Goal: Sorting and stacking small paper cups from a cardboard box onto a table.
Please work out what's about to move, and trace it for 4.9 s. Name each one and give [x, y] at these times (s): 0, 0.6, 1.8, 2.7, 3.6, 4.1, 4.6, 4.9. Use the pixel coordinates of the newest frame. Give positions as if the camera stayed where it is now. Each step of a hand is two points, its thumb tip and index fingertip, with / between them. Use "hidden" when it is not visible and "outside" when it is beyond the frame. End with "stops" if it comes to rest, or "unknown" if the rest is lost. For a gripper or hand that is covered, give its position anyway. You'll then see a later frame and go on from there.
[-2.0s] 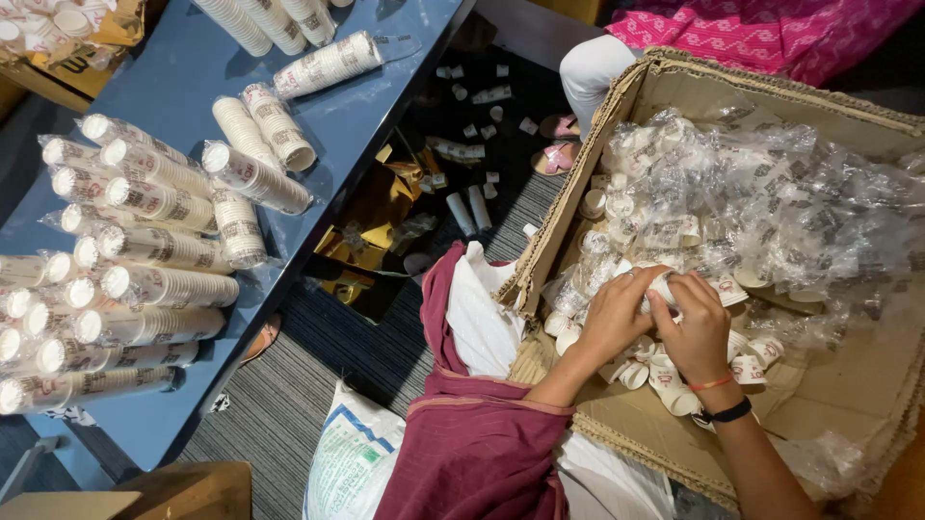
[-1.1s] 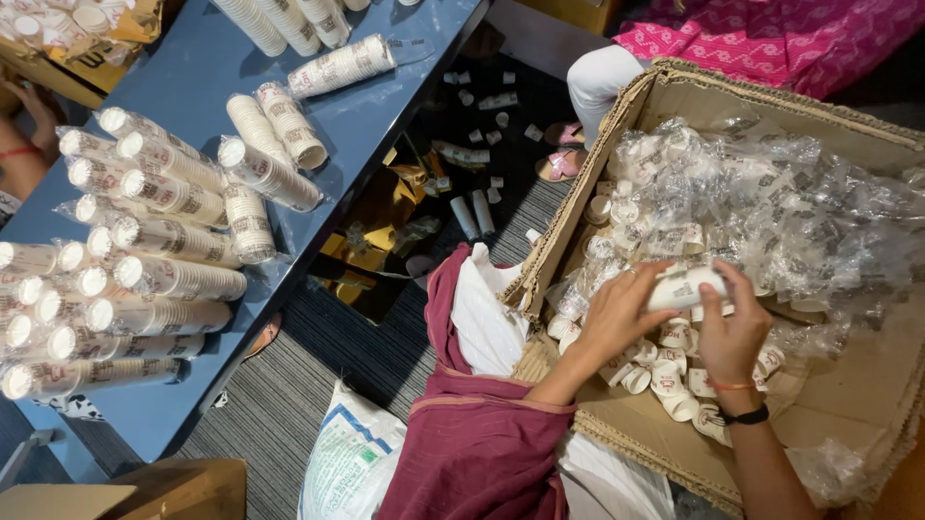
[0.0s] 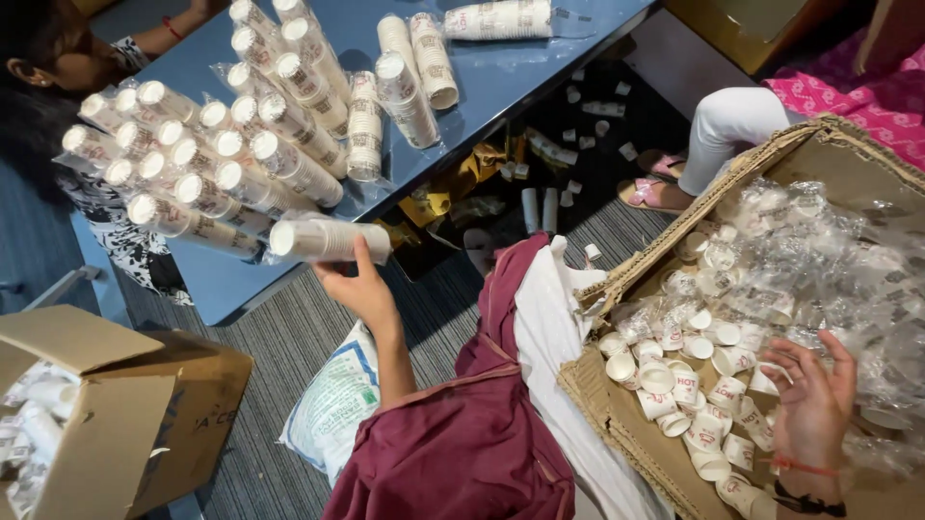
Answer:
plastic-wrapped stack of paper cups: [330, 241] [354, 96] [323, 94] stops
stack of white paper cups printed HOT: hidden hidden [677, 362] hidden [686, 378] [699, 375] [701, 398] [684, 387]
left hand: [355, 239]/[321, 235] [393, 115]/[347, 110] [675, 375]/[682, 346] [706, 455]/[683, 427] [697, 396]/[679, 363] [702, 396]/[697, 358] [705, 420]/[709, 379] [710, 416]/[723, 371]
right hand: [809, 354]/[818, 341] [793, 349]/[809, 336] [724, 460]/[753, 426] [659, 426]/[658, 426] [719, 410]/[713, 408] [719, 400]/[704, 381] [736, 398]/[737, 373] [691, 380]/[701, 347]

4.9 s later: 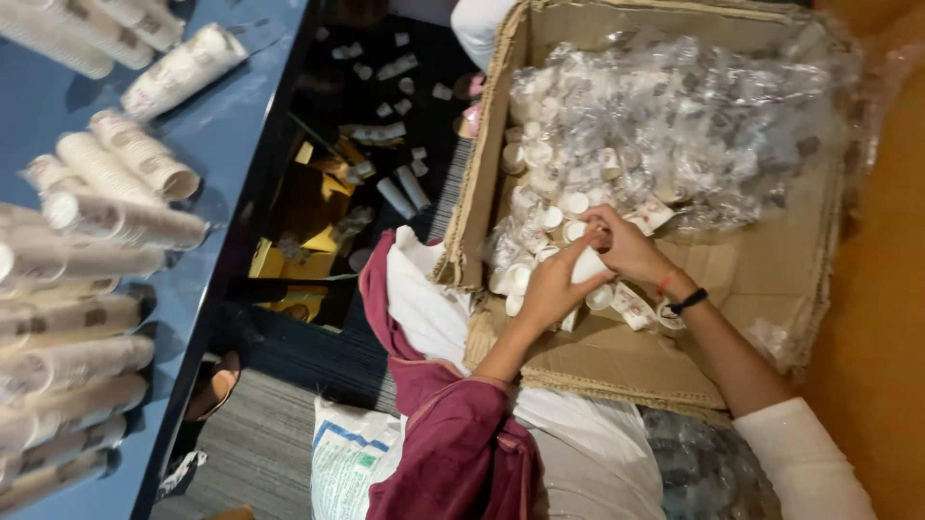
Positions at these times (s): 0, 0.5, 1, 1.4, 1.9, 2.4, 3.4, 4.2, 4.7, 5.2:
stack of white paper cups printed HOT: [588, 266] [553, 250] [529, 247] [538, 238] [542, 239] [569, 246] [570, 249] [565, 238] [553, 243] [552, 240]
left hand: [615, 279]/[601, 234] [549, 234]/[551, 227] [509, 232]/[527, 227] [549, 230]/[537, 216] [556, 234]/[542, 215] [588, 256]/[571, 225] [589, 255]/[571, 223] [580, 245]/[562, 206] [573, 244]/[549, 213] [573, 244]/[552, 211]
right hand: [594, 251]/[583, 221] [605, 243]/[598, 214] [571, 301]/[557, 262] [564, 308]/[554, 277] [574, 284]/[573, 270] [608, 245]/[601, 228] [601, 257]/[588, 234] [585, 246]/[579, 234] [601, 242]/[585, 212] [607, 224]/[598, 206]

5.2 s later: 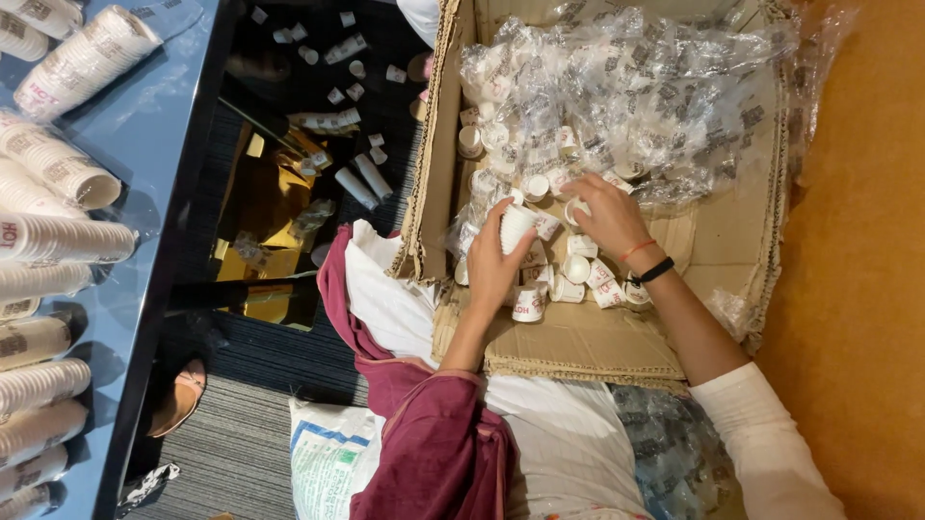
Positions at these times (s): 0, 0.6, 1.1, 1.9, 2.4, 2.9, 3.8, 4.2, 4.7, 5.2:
stack of white paper cups printed HOT: [516, 230] [517, 229] [516, 229] [518, 230] [519, 230] [523, 228] [524, 232] [538, 237] [546, 231] [518, 218]
short stack of white paper cups: hidden hidden hidden hidden hidden hidden [601, 225] [596, 194] [560, 211] hidden
left hand: [537, 233]/[514, 199] [535, 230]/[511, 200] [534, 228]/[511, 202] [535, 229]/[512, 201] [536, 230]/[512, 202] [525, 224]/[514, 200] [520, 221]/[518, 202] [538, 230]/[530, 209] [528, 222]/[540, 208] [504, 213]/[511, 195]
right hand: [572, 207]/[562, 188] [631, 211]/[618, 169] [611, 206]/[606, 182] [590, 231]/[584, 197] [606, 220]/[600, 216] [601, 220]/[588, 207] [604, 242]/[595, 219] [603, 186]/[597, 179] [599, 173]/[558, 168] [609, 274]/[583, 231]

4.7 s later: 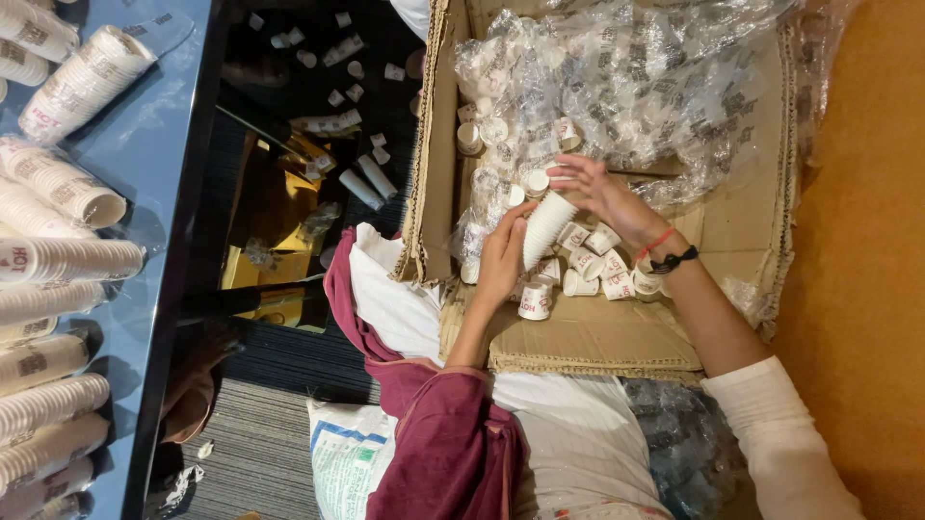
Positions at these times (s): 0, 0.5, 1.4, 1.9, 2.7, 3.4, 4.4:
stack of white paper cups printed HOT: [543, 228] [514, 216] [514, 217] [508, 218] [503, 219] [507, 214] [538, 216]
left hand: [524, 220]/[536, 205] [500, 212]/[507, 194] [500, 214]/[505, 197] [495, 213]/[501, 197] [505, 219]/[489, 194] [513, 224]/[494, 194] [542, 229]/[528, 195]
right hand: [593, 166]/[553, 163] [612, 267]/[583, 225] [579, 291]/[565, 280] [586, 257]/[547, 226] [574, 189]/[567, 181] [552, 202]/[533, 186] [591, 154]/[587, 160]

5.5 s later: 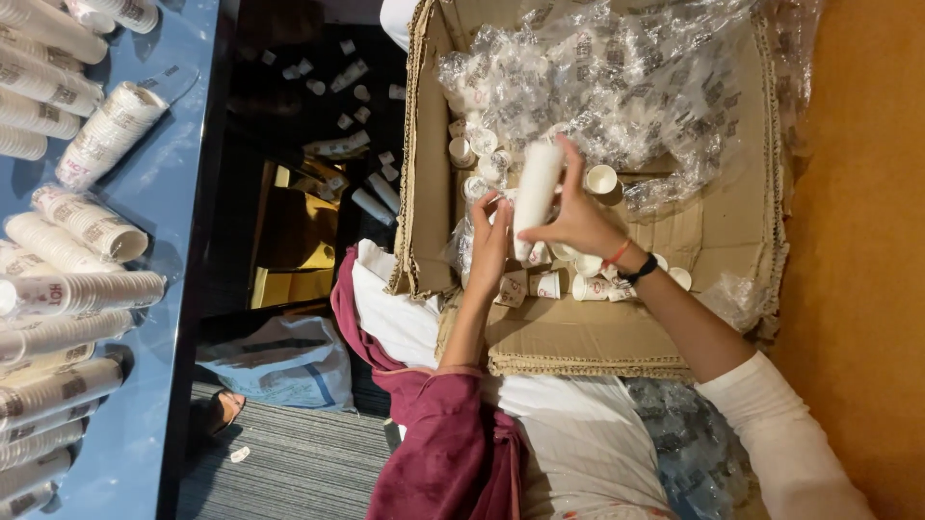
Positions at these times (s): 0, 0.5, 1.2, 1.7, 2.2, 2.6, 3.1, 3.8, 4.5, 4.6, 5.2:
stack of white paper cups printed HOT: [536, 195] [660, 135] [633, 137] [636, 135] [621, 141] [627, 126] [610, 130] [557, 163] [578, 194] [580, 197] [557, 201]
clear plastic cup sleeve: hidden [525, 223] [539, 193] [532, 172] [543, 171] [542, 174] [542, 190] [553, 184] [576, 185] [578, 190] [557, 197]
left hand: [500, 204]/[496, 192] [578, 257]/[579, 232] [533, 206]/[524, 169] [519, 200]/[513, 210] [519, 205]/[537, 181] [537, 197]/[537, 167] [558, 203]/[541, 149] [544, 197]/[531, 144] [576, 200]/[538, 143] [593, 220]/[554, 152] [569, 216]/[542, 176]
right hand: [520, 237]/[561, 134] [619, 172]/[718, 85] [597, 172]/[690, 83] [648, 160]/[638, 86] [623, 183]/[636, 84] [609, 172]/[671, 70] [569, 177]/[656, 95] [583, 181]/[572, 170] [584, 171]/[570, 166] [579, 170]/[575, 160] [551, 190]/[549, 130]

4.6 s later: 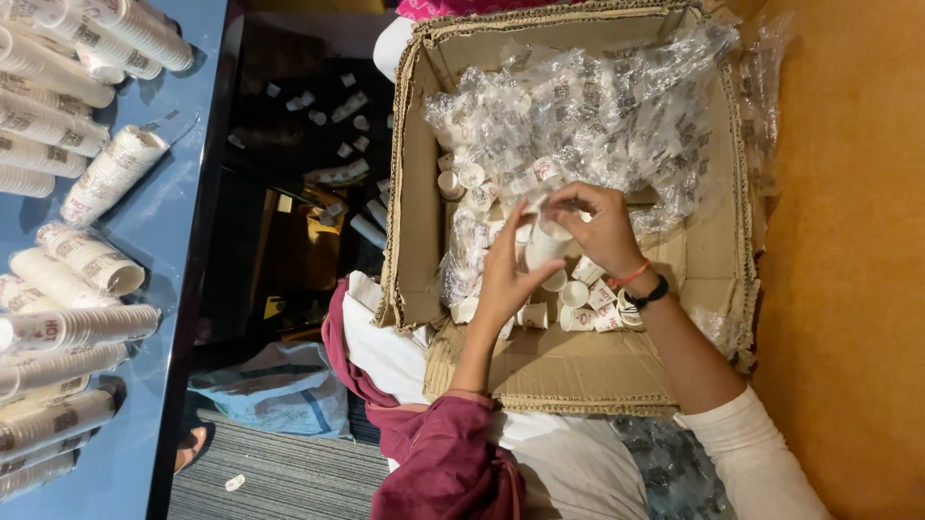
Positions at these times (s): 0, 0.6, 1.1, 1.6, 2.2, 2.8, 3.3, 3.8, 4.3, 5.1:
stack of white paper cups printed HOT: [545, 246] [525, 248] [524, 236] [453, 234] [87, 239] [142, 238] stops
clear plastic cup sleeve: [543, 238] [525, 244] [524, 236] [453, 234] [87, 239] [142, 238] stops
crumpled clear plastic wrapper: hidden [451, 270] [451, 270] [451, 270] [451, 270] [477, 254] [499, 241] [527, 253] [520, 244] [522, 178]
left hand: [564, 263]/[522, 199] [543, 257]/[517, 218] [532, 261]/[519, 229] [510, 239]/[494, 218] [151, 231]/[104, 249] [440, 210]/[427, 168] [496, 246]/[470, 208] [515, 229]/[524, 219] [498, 233]/[496, 228] [504, 241]/[501, 221]
right hand: [550, 213]/[546, 204] [523, 235]/[517, 178] [544, 216]/[554, 159] [529, 233]/[522, 187] [552, 207]/[558, 166] [627, 215]/[642, 215] [531, 282]/[536, 284] [535, 260]/[526, 217] [535, 257]/[531, 224] [527, 185]/[485, 150]

